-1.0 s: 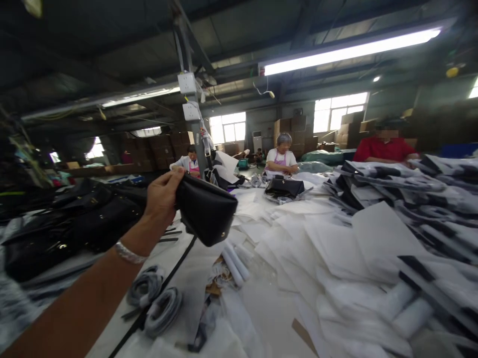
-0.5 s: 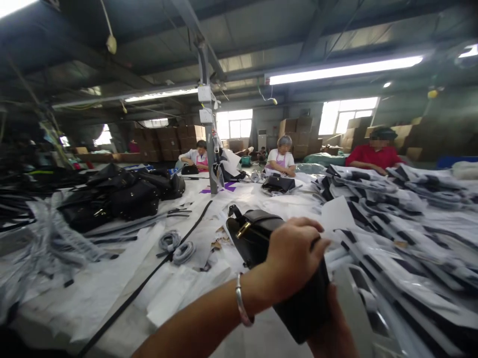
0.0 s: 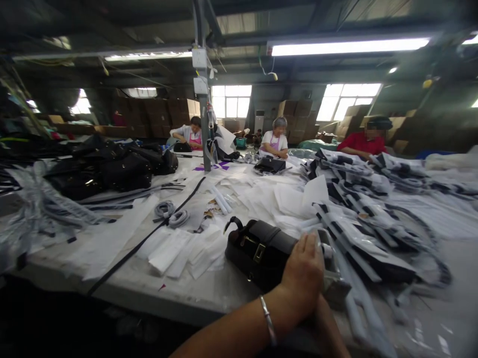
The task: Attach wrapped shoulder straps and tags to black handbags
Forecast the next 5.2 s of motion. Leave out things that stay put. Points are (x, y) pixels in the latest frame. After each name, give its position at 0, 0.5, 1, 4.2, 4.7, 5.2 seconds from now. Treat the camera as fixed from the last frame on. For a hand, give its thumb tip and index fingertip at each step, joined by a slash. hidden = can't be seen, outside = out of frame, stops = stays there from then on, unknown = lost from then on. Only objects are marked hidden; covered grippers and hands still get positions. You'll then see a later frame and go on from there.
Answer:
black handbag: (270, 259) (269, 270) (270, 273) hidden (261, 246) (261, 246)
black shoulder strap in translucent wrap: hidden hidden hidden (157, 182) (179, 155) (228, 259)
left hand: (322, 260)/(322, 241) (271, 249)/(280, 243) (255, 266)/(251, 246) (167, 179)/(165, 177) (184, 148)/(186, 143) (242, 259)/(255, 253)
right hand: (307, 279)/(304, 267) (302, 271)/(300, 249) (303, 284)/(312, 259) unknown

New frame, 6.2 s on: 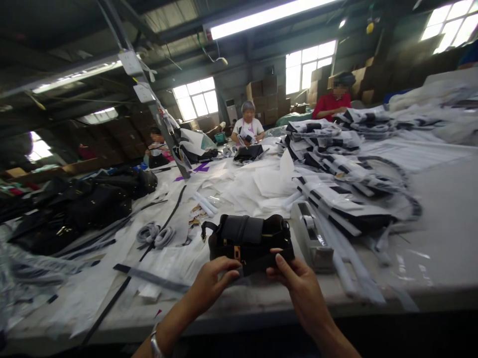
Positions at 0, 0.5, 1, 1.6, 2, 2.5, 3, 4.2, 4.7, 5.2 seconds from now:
black handbag: (250, 242) (250, 242) (250, 242) (246, 249) (245, 252) (245, 253) (244, 252) (248, 255) stops
black shoulder strap in translucent wrap: (196, 288) (194, 284) (196, 278) (225, 249) (236, 246) (247, 252) (242, 251) (239, 259) (234, 260) (234, 258)
left hand: (238, 269)/(241, 269) (262, 252)/(262, 257) (277, 223)/(280, 215) (280, 225)/(282, 222) (279, 226)/(282, 228) (281, 229)/(286, 229) (278, 229)/(281, 227) (278, 247)/(284, 237) (276, 246)/(280, 237) (277, 244)/(280, 235)
right hand: (278, 255)/(272, 251) (266, 257)/(260, 256) (287, 230)/(284, 217) (282, 231)/(281, 222) (282, 233)/(280, 223) (279, 235)/(279, 223) (276, 235)/(278, 224) (287, 240)/(286, 239) (313, 265)/(310, 266) (326, 270)/(320, 267)

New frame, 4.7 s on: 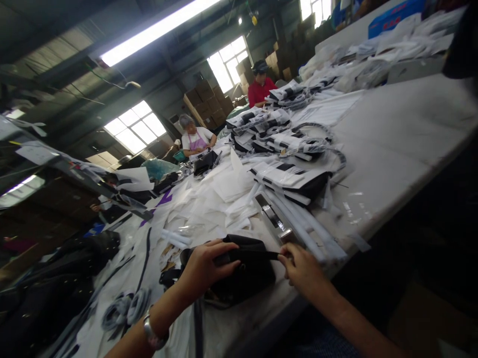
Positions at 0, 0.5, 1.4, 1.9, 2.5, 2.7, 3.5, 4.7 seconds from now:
black handbag: (233, 271) (233, 269) (237, 270) (240, 269) (240, 268) (236, 271) (237, 265) (214, 274)
black shoulder strap in translucent wrap: (198, 306) (199, 303) (207, 299) (208, 290) (205, 294) (205, 297) (208, 290) (192, 286)
left hand: (237, 262)/(240, 249) (238, 259)/(240, 246) (240, 251)/(231, 246) (242, 252)/(238, 251) (240, 253)/(237, 251) (240, 255)/(238, 252) (236, 251)/(235, 250) (147, 322)/(161, 323)
right hand: (282, 256)/(280, 259) (295, 253)/(290, 253) (250, 247)/(246, 247) (263, 244)/(257, 238) (250, 254)/(247, 247) (247, 256)/(248, 252) (246, 250)/(248, 251) (213, 307)/(194, 310)

